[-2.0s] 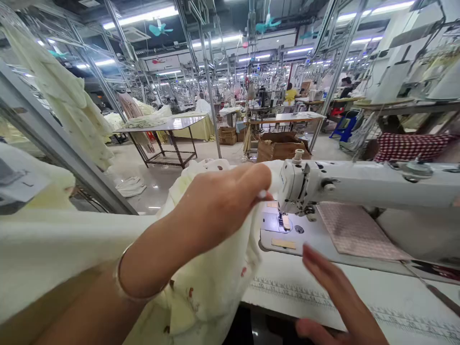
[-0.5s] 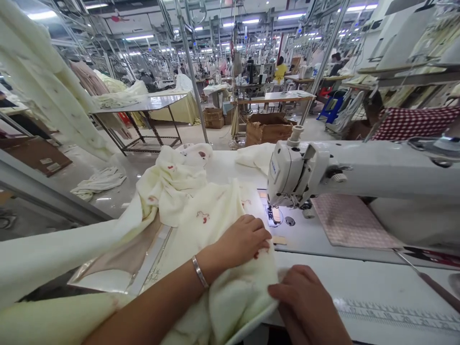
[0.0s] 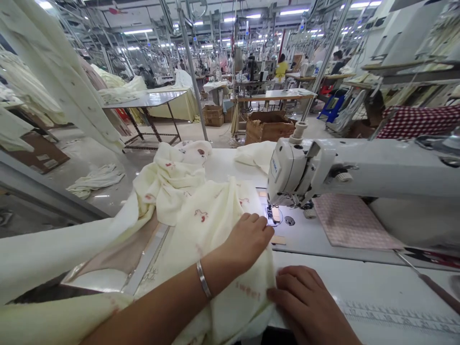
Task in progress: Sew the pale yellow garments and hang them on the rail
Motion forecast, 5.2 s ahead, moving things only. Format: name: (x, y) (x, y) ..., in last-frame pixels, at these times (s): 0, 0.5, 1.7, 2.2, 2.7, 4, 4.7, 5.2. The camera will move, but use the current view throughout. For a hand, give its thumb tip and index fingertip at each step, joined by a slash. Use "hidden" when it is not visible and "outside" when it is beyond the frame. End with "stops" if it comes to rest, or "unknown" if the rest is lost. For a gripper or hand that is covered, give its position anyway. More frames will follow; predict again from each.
pale yellow printed garment: (198, 235) (204, 218) (202, 194) (193, 211) (191, 206) (192, 224) (194, 217) (196, 206)
left hand: (265, 238)/(265, 239) (267, 234)/(271, 222) (263, 205)/(263, 198) unknown
right hand: (283, 297)/(272, 300) (283, 253)/(272, 259) unknown

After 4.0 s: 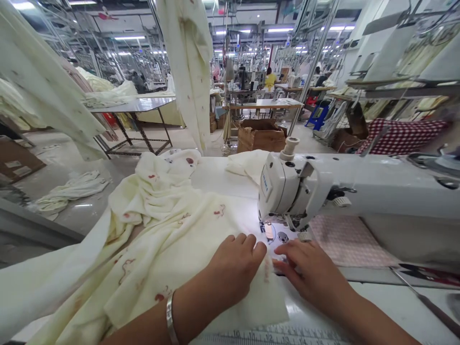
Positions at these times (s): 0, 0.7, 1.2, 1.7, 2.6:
pale yellow printed garment: (172, 249) (176, 240) (179, 226) (176, 220) (197, 269)
left hand: (243, 265)/(254, 261) (263, 283)/(267, 264) (260, 259)/(265, 244) (230, 270)/(236, 242) (259, 261)/(265, 246)
right hand: (279, 259)/(275, 256) (279, 235)/(280, 238) unknown

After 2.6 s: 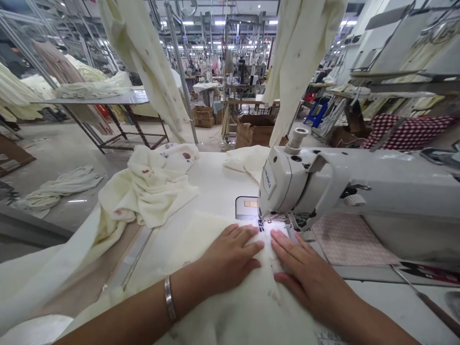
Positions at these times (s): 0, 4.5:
pale yellow printed garment: (194, 268) (77, 304)
left hand: (259, 261)/(265, 245) (172, 273)/(176, 263)
right hand: (277, 271)/(269, 241) (347, 340)/(334, 303)

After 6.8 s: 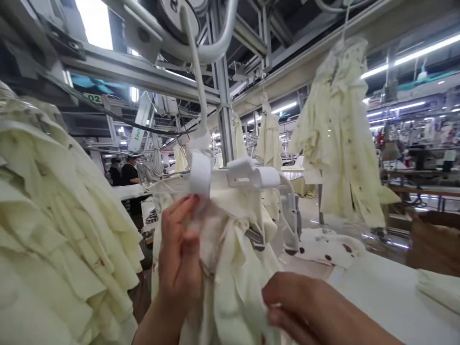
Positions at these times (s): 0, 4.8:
left hand: (197, 234)/(196, 202) outside

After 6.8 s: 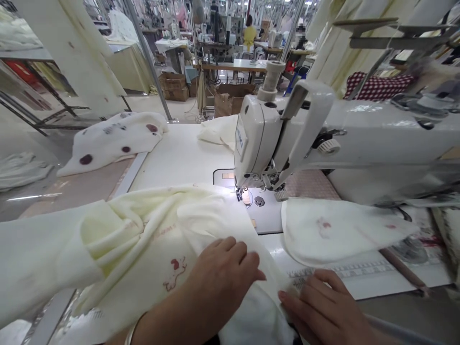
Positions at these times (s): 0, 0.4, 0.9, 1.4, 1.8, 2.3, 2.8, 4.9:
pale yellow printed garment: (165, 249) (170, 247) (166, 242) (166, 190) (163, 236) (165, 297) (198, 273) (159, 266)
left hand: (259, 270)/(251, 269) (257, 260)/(246, 229) (246, 244)/(240, 216) (227, 184)/(228, 168) (228, 209)/(219, 191) (199, 239)/(198, 250) (167, 217)/(193, 230) (225, 198)/(227, 197)
right hand: (296, 300)/(284, 297) (303, 295)/(288, 295) (287, 284)/(271, 280) (243, 214)/(235, 211) (250, 232)/(255, 237) (280, 252)/(273, 243) (307, 294)/(272, 269) unknown

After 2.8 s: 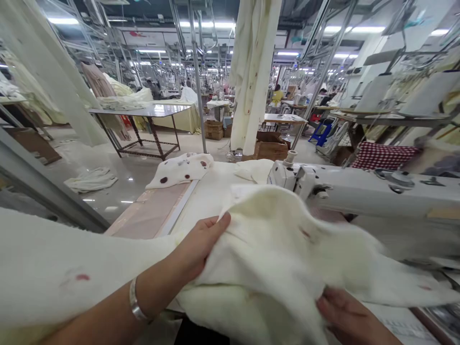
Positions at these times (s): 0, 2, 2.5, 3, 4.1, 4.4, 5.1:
pale yellow printed garment: (241, 259) (201, 264) (210, 255) (215, 251) (215, 241) (211, 227) (213, 201)
left hand: (234, 216)/(241, 230) (254, 222)/(255, 222) (271, 255)/(267, 234) (270, 249)/(268, 234) (279, 299)/(280, 267) (265, 266)/(271, 244) (258, 225)/(257, 214)

